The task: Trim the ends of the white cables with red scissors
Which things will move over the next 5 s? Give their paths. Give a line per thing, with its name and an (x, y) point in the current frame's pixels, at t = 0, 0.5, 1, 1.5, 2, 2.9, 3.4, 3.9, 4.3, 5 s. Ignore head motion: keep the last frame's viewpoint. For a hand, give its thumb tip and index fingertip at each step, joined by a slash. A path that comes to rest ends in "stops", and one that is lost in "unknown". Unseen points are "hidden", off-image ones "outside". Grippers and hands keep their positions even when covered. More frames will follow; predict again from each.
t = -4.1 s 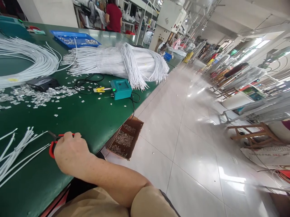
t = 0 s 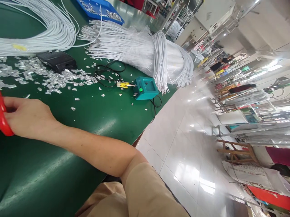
red-handled scissors: hidden (19, 102) (0, 115) outside (4, 118) (10, 115) outside (6, 102) (14, 96) (10, 114)

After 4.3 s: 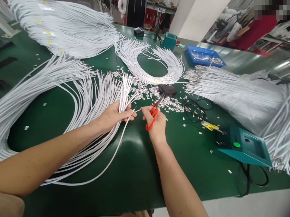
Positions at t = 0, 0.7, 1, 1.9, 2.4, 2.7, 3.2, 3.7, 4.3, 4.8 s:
red-handled scissors: (154, 113) (140, 118) (141, 117) (168, 113) (154, 114) (148, 115) (140, 120) (140, 119) (150, 115) (153, 114)
bunch of white cables: (121, 112) (120, 111) (119, 110) (125, 112) (126, 117) (122, 112) (120, 111) (120, 110) (122, 112) (122, 113)
single white cable: (113, 156) (111, 156) (110, 156) (126, 153) (125, 154) (123, 154) (120, 156) (121, 155) (122, 154) (123, 154)
single white cable: hidden hidden hidden hidden (120, 150) (118, 150) (115, 151) (112, 150) (115, 150) (116, 150)
left hand: (136, 110)/(130, 108) (134, 110)/(135, 104) (134, 109)/(134, 106) (137, 112)/(135, 114) (139, 119)/(134, 117) (136, 115)/(131, 111) (134, 112)/(129, 109) (133, 111)/(129, 110) (136, 114)/(130, 111) (136, 116)/(130, 110)
right hand: (144, 108)/(143, 110) (141, 115)/(142, 119) (141, 114)/(144, 119) (158, 104)/(157, 110) (141, 109)/(141, 112) (136, 113)/(136, 113) (137, 117)/(142, 124) (137, 117)/(141, 122) (138, 110)/(137, 111) (142, 107)/(140, 113)

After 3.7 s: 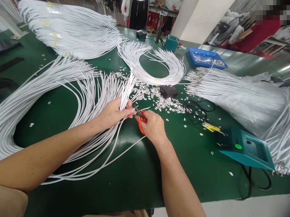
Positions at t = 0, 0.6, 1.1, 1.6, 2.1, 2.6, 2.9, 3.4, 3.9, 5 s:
red-handled scissors: (141, 119) (151, 114) (154, 114) (150, 115) (151, 115) (142, 118) (160, 114) (149, 117) (153, 115) (141, 120)
bunch of white cables: (122, 110) (124, 111) (124, 112) (125, 113) (124, 112) (123, 110) (127, 113) (128, 112) (125, 113) (122, 110)
single white cable: (113, 148) (117, 148) (117, 148) (121, 149) (120, 149) (119, 149) (123, 149) stops
left hand: (135, 110)/(131, 109) (137, 114)/(131, 111) (137, 115)/(131, 110) (137, 114)/(140, 106) (137, 115)/(139, 106) (136, 112)/(137, 104) (139, 114)/(142, 107) (138, 115)/(138, 113) (138, 115)/(132, 112) (134, 113)/(130, 109)
right hand: (138, 117)/(142, 122) (140, 110)/(138, 111) (143, 107)/(142, 113) (141, 111)/(140, 112) (141, 108)/(139, 115) (140, 115)/(139, 118) (153, 106)/(150, 108) (140, 111)/(139, 112) (142, 107)/(141, 116) (138, 118)/(142, 123)

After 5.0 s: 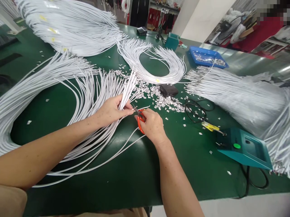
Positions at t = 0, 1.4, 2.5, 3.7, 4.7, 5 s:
red-handled scissors: (140, 118) (149, 114) (156, 113) (150, 114) (142, 118) (140, 118)
single white cable: (121, 151) (124, 150) (127, 148) (127, 155) stops
left hand: (134, 111)/(130, 108) (136, 113)/(131, 110) (137, 109)/(136, 111) (138, 113)/(131, 108) stops
right hand: (137, 116)/(142, 121) (138, 109)/(137, 109) (146, 104)/(146, 113) (139, 108)/(137, 108) (136, 115)/(143, 122) (133, 115)/(142, 123)

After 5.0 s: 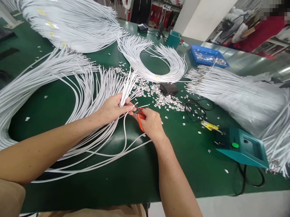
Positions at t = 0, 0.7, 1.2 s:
red-handled scissors: (140, 116) (150, 111) (150, 110)
single white cable: (126, 140) (127, 140) (105, 141)
right hand: (133, 113)/(142, 121) (139, 107)/(138, 108) (142, 105)/(142, 110)

